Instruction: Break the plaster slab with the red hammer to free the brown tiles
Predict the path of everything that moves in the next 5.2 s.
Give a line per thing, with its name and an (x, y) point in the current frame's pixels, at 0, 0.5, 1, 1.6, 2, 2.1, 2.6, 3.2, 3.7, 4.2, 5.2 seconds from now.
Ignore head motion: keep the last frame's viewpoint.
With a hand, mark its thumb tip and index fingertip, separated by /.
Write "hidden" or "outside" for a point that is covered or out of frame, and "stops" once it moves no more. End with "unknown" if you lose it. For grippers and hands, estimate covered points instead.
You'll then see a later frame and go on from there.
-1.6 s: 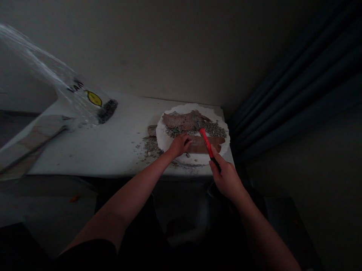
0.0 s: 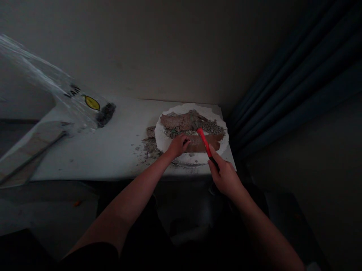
red hammer with black grip: (205, 142) (205, 144) (205, 144) (202, 147) (199, 151) (201, 148) (204, 149) (201, 151) stops
left hand: (190, 142)/(189, 143) (190, 142)/(189, 144) (190, 143)/(189, 144) (191, 153)/(188, 140) (191, 153)/(188, 140) (191, 153)/(188, 140) (191, 153)/(189, 140) (191, 152)/(188, 140) (191, 152)/(188, 140) (191, 152)/(189, 141) (156, 164)/(157, 164)
right hand: (209, 164)/(207, 147) (209, 164)/(207, 147) (208, 164)/(207, 148) (208, 167)/(206, 152) (205, 171)/(204, 155) (206, 170)/(205, 154) (205, 168)/(205, 153) (205, 171)/(205, 156) (205, 172)/(205, 157) (204, 170)/(204, 155) (206, 167)/(205, 154)

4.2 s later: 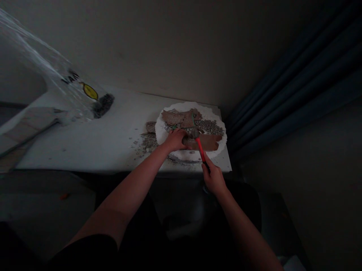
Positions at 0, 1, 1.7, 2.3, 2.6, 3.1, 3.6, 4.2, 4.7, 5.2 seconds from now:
red hammer with black grip: (201, 148) (203, 149) (203, 149) (208, 147) (210, 146) (210, 146) (210, 146) (208, 143) (208, 142) (205, 146)
left hand: (191, 149)/(189, 138) (155, 158)/(155, 158) (162, 158)/(166, 154) (178, 138)/(178, 137) (191, 138)/(191, 138) (192, 137)/(192, 138) (193, 138)/(193, 139) (193, 139)/(190, 132) stops
right hand: (204, 167)/(204, 153) (204, 164)/(205, 152) (204, 164)/(204, 152) (208, 162)/(208, 151) (210, 161)/(211, 150) (211, 162)/(211, 150) (211, 161)/(211, 149) stops

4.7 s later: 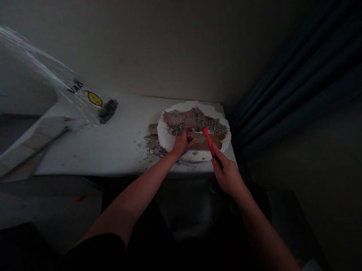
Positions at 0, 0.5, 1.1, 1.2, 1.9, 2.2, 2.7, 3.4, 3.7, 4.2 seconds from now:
red hammer with black grip: (209, 141) (206, 145) (206, 144) (210, 141) (211, 140) (212, 139) (205, 146) (203, 147) (206, 149) (213, 150)
left hand: (195, 140)/(192, 131) (195, 140)/(192, 132) (194, 140)/(192, 132) (194, 140)/(193, 133) (195, 140)/(193, 132) (194, 141)/(193, 132) (195, 142)/(192, 130) (188, 141)/(192, 126) (181, 132)/(180, 120) (160, 158)/(161, 157)
right hand: (212, 161)/(212, 145) (212, 163)/(211, 147) (211, 163)/(210, 147) (212, 162)/(211, 145) (212, 162)/(212, 145) (213, 163)/(213, 146) (209, 165)/(209, 149) (208, 168)/(207, 152) (211, 167)/(210, 152) (214, 165)/(214, 151)

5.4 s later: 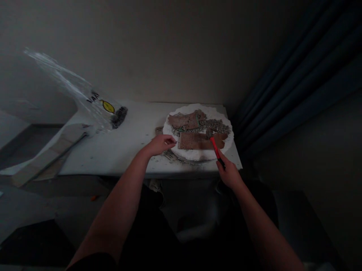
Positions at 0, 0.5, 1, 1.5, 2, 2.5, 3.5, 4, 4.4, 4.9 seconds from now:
red hammer with black grip: (215, 147) (215, 147) (215, 146) (217, 143) (210, 142) (209, 143) (211, 142) (209, 142) (206, 147) (217, 143)
left hand: (174, 146)/(174, 145) (198, 138)/(198, 138) (199, 138)/(199, 138) (199, 140)/(198, 132) (198, 141)/(196, 132) (199, 141)/(196, 132) (198, 142)/(197, 132) (201, 148)/(196, 131) (200, 148)/(196, 130) (185, 136)/(183, 126)
right hand: (217, 162)/(217, 150) (218, 162)/(217, 150) (218, 163)/(217, 149) (218, 159)/(217, 146) (215, 158)/(213, 143) (214, 159)/(213, 144) (213, 160)/(212, 145) (214, 161)/(212, 146) (212, 164)/(210, 150) (219, 162)/(219, 148)

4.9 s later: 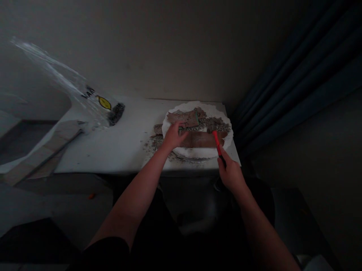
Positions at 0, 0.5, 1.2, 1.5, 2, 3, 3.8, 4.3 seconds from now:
red hammer with black grip: (217, 142) (229, 145) (228, 145) (228, 145) (229, 145) (229, 144) (211, 142) (209, 145)
left hand: (185, 135)/(183, 124) (164, 160)/(168, 158) (185, 152)/(186, 147) (203, 136)/(203, 137) (200, 136)/(199, 137) (200, 137)/(200, 138) (200, 139)/(199, 140) (196, 140)/(198, 132)
right hand: (219, 160)/(219, 146) (229, 159)/(230, 147) (229, 159)/(230, 147) (229, 159)/(230, 146) (229, 159)/(230, 146) (230, 158)/(230, 145) (213, 160)/(212, 145) (213, 161)/(211, 146)

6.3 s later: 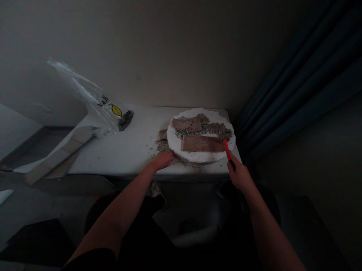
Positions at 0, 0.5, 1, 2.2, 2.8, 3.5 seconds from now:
red hammer with black grip: (227, 150) (228, 149) (228, 148) (223, 142) (216, 143) (212, 148)
left hand: (171, 160)/(174, 159) (204, 143)/(203, 142) (205, 139)/(205, 139) (204, 141)/(203, 133) (204, 143)/(203, 133) (198, 142)/(201, 130)
right hand: (229, 163)/(229, 150) (229, 163)/(229, 150) (229, 163)/(229, 149) (225, 161)/(224, 146) (218, 163)/(216, 148) (217, 165)/(214, 150)

